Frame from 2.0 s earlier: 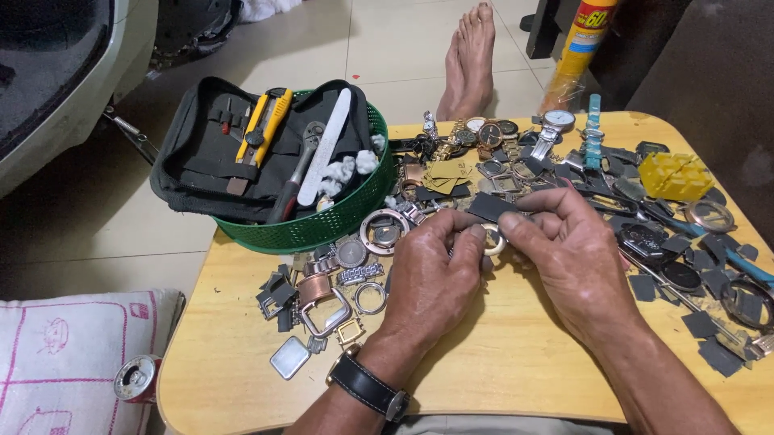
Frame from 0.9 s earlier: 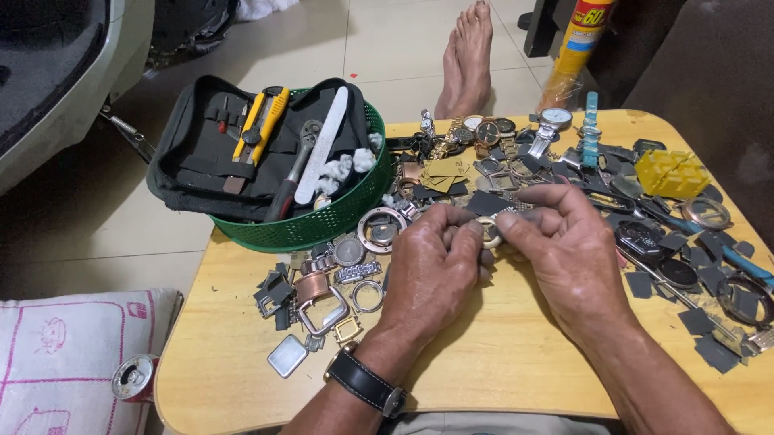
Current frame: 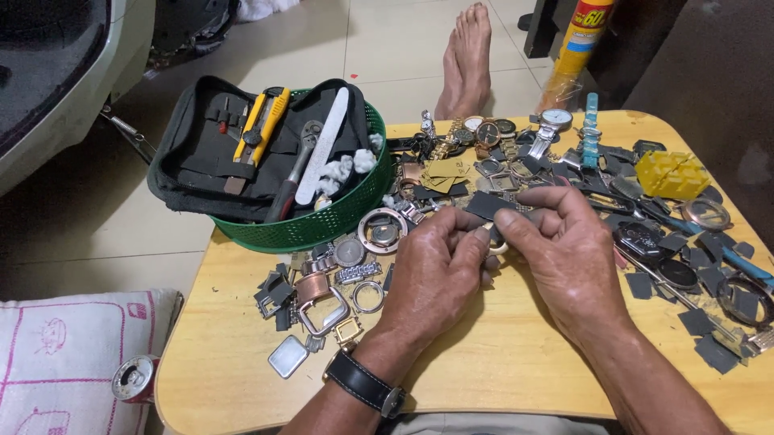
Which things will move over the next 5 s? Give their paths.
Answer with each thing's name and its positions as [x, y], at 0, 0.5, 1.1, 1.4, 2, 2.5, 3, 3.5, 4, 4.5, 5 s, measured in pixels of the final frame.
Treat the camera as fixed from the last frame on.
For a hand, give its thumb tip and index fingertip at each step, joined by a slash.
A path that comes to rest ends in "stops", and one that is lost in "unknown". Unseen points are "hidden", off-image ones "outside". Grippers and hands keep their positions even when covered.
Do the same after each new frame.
left hand: [484, 238]/[490, 240] [485, 239]/[492, 238] [483, 238]/[489, 239] [481, 236]/[487, 237] [481, 239]/[492, 241] [476, 235]/[483, 235] [475, 235]/[484, 239] [476, 235]/[484, 239] [475, 234]/[483, 234] [480, 237]/[485, 229] [480, 234]/[483, 225]
right hand: [508, 224]/[519, 196] [516, 216]/[524, 197] [513, 216]/[522, 197] [510, 220]/[522, 196] [506, 217]/[515, 199] [507, 225]/[506, 207] [505, 231]/[517, 198] stops

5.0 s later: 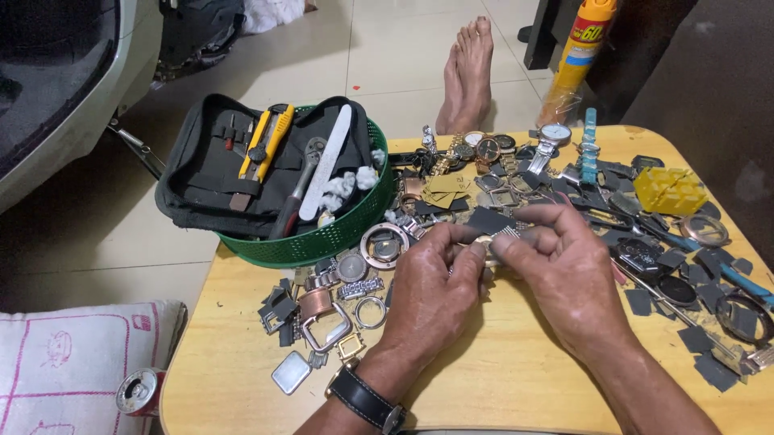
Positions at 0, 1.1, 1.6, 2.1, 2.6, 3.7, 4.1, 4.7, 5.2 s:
gold watch case with metal band: [486, 249] [488, 254] [490, 262] [487, 261] [492, 263] [487, 256] [491, 258] stops

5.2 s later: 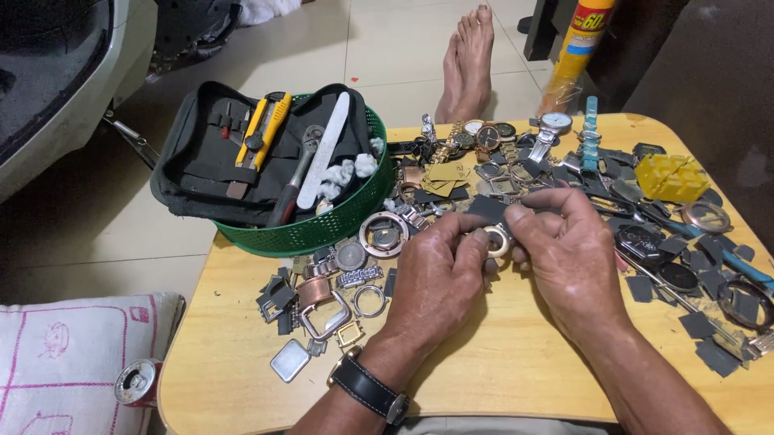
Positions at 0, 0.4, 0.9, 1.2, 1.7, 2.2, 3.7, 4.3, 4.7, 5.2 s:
small dark sandpaper piece: [510, 226] [505, 225] [502, 232] [498, 232] [499, 248] [497, 231] [495, 232] [500, 240] [505, 227] [497, 237]
left hand: [482, 240]/[492, 234] [481, 242]/[493, 234] [478, 240]/[481, 223] [479, 240]/[479, 219] [471, 234]/[470, 214] [480, 239]/[479, 218] [480, 241]/[478, 219] [479, 239]/[475, 210] [486, 242]/[490, 231] [481, 240]/[486, 238]
right hand: [514, 219]/[523, 200] [511, 219]/[522, 202] [510, 226]/[512, 205] [507, 224]/[509, 207] [505, 240]/[515, 203] [505, 224]/[512, 206] [503, 224]/[514, 207] [510, 231]/[521, 197] [515, 221]/[526, 199] [505, 232]/[520, 200]

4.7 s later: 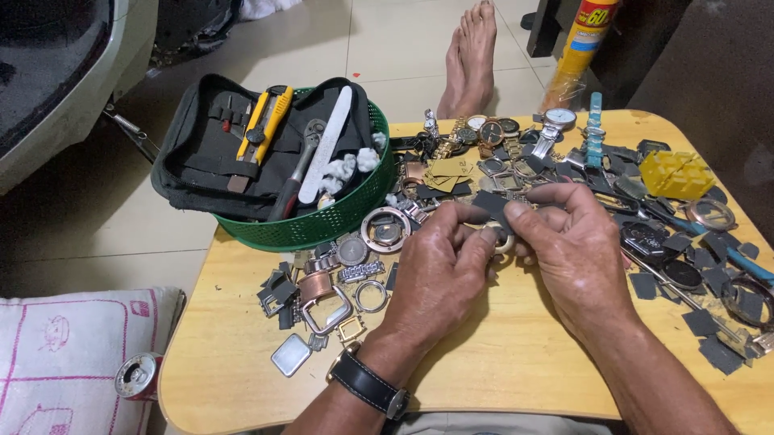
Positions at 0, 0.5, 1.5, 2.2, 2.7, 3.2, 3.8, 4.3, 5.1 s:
gold watch case with metal band: [501, 238] [494, 238] [486, 236] [485, 246] [484, 243] [487, 246] [498, 245] stops
small dark sandpaper piece: [508, 222] [499, 232] [501, 239] [508, 246] [512, 246] [498, 243] [505, 236] [510, 229] [517, 223]
left hand: [488, 237]/[493, 225] [484, 234]/[489, 233] [472, 226]/[471, 208] [470, 225]/[474, 215] [467, 224]/[471, 212] [474, 226]/[472, 210] [488, 237]/[487, 214] [491, 239]/[494, 233] [490, 236]/[488, 210]
right hand: [518, 216]/[529, 194] [507, 228]/[523, 195] [510, 232]/[513, 197] [516, 236]/[509, 208] [522, 233]/[506, 204] [505, 233]/[501, 216] [519, 227]/[518, 196] [516, 223]/[527, 190] [524, 211]/[537, 183]

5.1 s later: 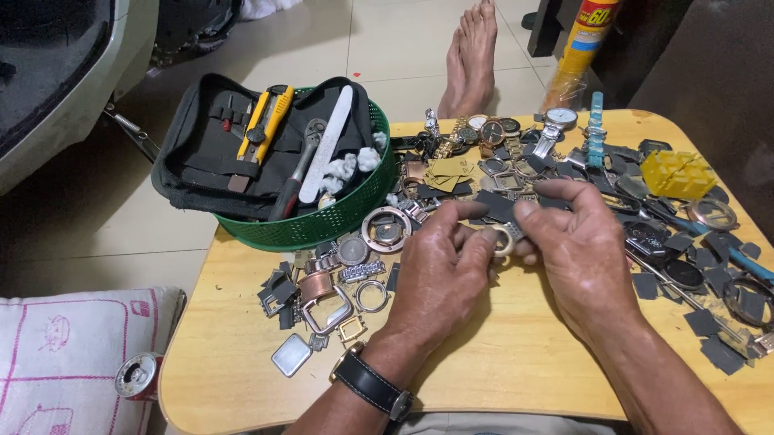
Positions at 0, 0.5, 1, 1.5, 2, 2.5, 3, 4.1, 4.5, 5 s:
small dark sandpaper piece: [518, 224] [509, 239] [511, 228] [501, 233] [505, 226] [506, 234] [503, 229] [507, 233] [513, 225] [516, 220]
left hand: [490, 236]/[488, 211] [484, 234]/[487, 216] [484, 236]/[485, 214] [483, 234]/[484, 215] [486, 237]/[488, 219] [480, 232]/[479, 210] [483, 236]/[482, 212] [487, 236]/[490, 220] [490, 242]/[498, 241] [491, 243]/[502, 245]
right hand: [525, 212]/[537, 183] [517, 231]/[531, 187] [518, 221]/[520, 203] [511, 227]/[516, 202] [509, 216]/[518, 203] [512, 227]/[522, 198] [508, 222]/[523, 200] [514, 225]/[527, 197] [517, 218]/[533, 201] [518, 212]/[531, 198]

